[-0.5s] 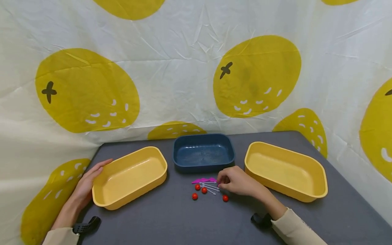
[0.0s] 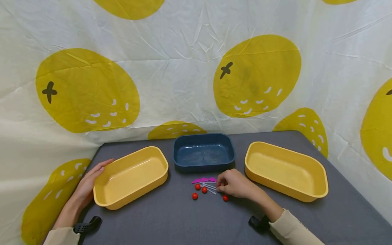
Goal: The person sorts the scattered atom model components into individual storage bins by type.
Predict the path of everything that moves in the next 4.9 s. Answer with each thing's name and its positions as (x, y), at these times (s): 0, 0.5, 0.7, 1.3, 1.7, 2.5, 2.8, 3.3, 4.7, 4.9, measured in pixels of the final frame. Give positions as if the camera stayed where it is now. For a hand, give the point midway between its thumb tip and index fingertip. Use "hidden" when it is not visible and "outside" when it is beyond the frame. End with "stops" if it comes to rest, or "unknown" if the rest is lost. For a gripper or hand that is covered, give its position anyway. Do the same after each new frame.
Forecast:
thin gray bond stick: (211, 186) (211, 187) (211, 186) (211, 183) (207, 180) (198, 173) (191, 170) (181, 163) (145, 161) (138, 164)
right hand: (222, 191) (222, 192) (222, 190) (222, 182) (219, 180) (210, 175) (203, 171) (193, 163) (156, 159) (150, 161)

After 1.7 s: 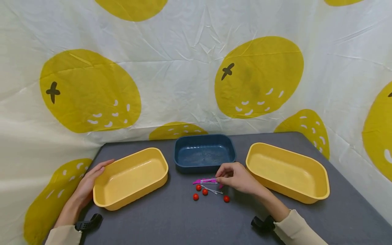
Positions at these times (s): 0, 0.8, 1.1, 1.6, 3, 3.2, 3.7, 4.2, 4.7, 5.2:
thin gray bond stick: (208, 180) (198, 174) (192, 170) (182, 164) (146, 161) (139, 164) (130, 166) (125, 170) (124, 173) (123, 173)
right hand: (220, 180) (211, 175) (204, 171) (193, 164) (157, 159) (151, 161) (141, 164) (136, 169) (135, 172) (133, 172)

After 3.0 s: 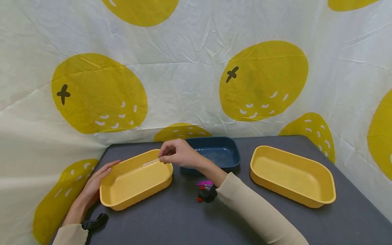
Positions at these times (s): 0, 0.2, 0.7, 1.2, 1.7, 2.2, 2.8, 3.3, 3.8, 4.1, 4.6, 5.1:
thin gray bond stick: (152, 162) (145, 164) (136, 166) (131, 170) (130, 173) (129, 174) (130, 177) (134, 180) (135, 184) stops
right hand: (162, 160) (156, 162) (146, 165) (142, 170) (140, 172) (139, 172) (140, 175) (141, 177) (143, 178) stops

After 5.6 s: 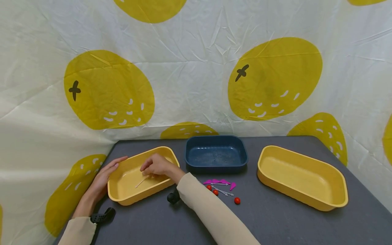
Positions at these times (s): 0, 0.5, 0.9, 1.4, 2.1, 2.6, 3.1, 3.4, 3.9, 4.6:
right hand: (145, 174) (143, 167) (149, 162) (171, 161) (219, 177) (232, 187) (234, 192) (234, 195) stops

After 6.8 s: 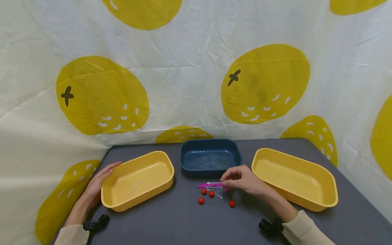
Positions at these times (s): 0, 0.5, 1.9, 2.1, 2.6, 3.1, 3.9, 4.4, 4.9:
thin gray bond stick: (214, 183) (204, 176) (157, 165) (151, 165) (143, 168) (140, 167) (130, 172) (130, 175) (133, 180)
right hand: (226, 183) (216, 177) (169, 165) (164, 164) (155, 166) (152, 167) (141, 171) (141, 174) (145, 179)

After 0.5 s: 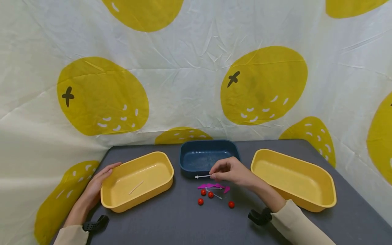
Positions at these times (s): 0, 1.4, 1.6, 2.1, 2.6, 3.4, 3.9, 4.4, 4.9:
thin gray bond stick: (203, 176) (157, 165) (151, 165) (143, 168) (140, 168) (129, 172) (130, 175) (132, 180) (137, 187)
right hand: (216, 177) (168, 165) (163, 164) (155, 166) (151, 167) (141, 171) (141, 174) (145, 179) (148, 182)

